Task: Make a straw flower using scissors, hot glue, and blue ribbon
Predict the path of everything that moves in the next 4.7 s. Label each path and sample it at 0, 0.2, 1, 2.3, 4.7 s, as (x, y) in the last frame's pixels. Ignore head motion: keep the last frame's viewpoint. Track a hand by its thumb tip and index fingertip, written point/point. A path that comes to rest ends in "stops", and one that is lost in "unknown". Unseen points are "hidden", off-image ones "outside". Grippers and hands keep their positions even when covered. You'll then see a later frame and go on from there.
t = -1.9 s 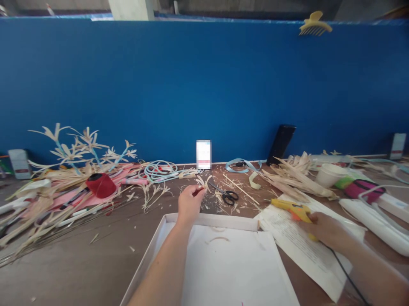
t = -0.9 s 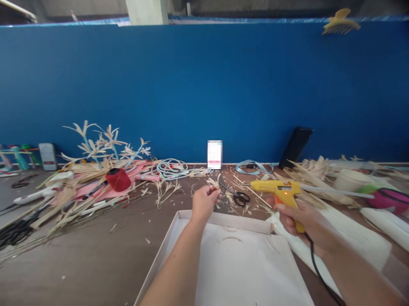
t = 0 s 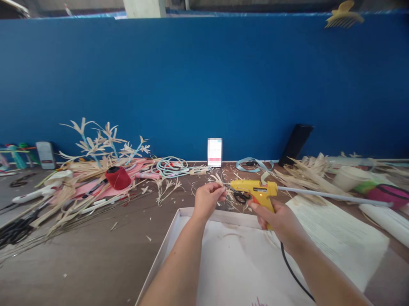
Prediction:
yellow hot glue gun: (258, 191) (259, 191) (261, 193) (258, 191) (312, 212)
right hand: (252, 201)/(252, 207) (252, 201)/(254, 210) (255, 204)/(262, 220) (250, 201)/(259, 220) (322, 213)/(335, 220)

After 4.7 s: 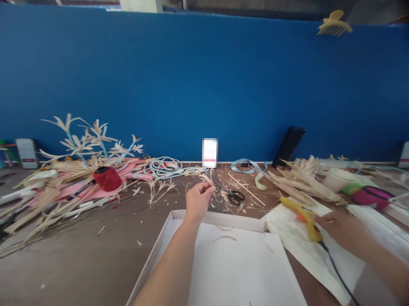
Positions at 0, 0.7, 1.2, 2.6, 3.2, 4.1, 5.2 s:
curved straw petal strip: (225, 237) (228, 219) (230, 207) (224, 182) stops
right hand: (312, 214)/(324, 220) (235, 231)/(233, 239) (231, 212)/(228, 210) (224, 185)/(223, 184) (222, 181)/(221, 183) (220, 183)/(221, 187) (219, 183)/(221, 188)

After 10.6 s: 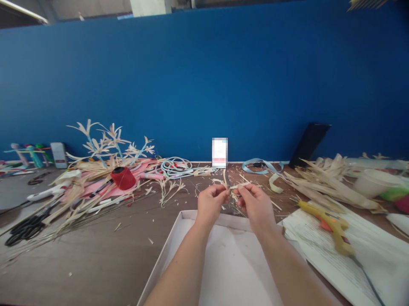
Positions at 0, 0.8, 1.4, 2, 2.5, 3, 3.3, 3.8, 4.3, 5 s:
yellow hot glue gun: (328, 220) (328, 220) (330, 222) (316, 201) (283, 196) (275, 198) (271, 199) stops
left hand: (230, 190)/(229, 188) (230, 192)/(229, 193) (235, 195)/(232, 196) (230, 191)/(229, 194) (230, 190)/(230, 192) (232, 191)/(230, 193) stops
right hand: (238, 185)/(237, 189) (250, 190)/(250, 186) (326, 232)/(341, 243) (308, 216)/(309, 216) (287, 216)/(294, 231) (272, 214)/(262, 211) (268, 215)/(262, 216) (266, 215)/(273, 231) stops

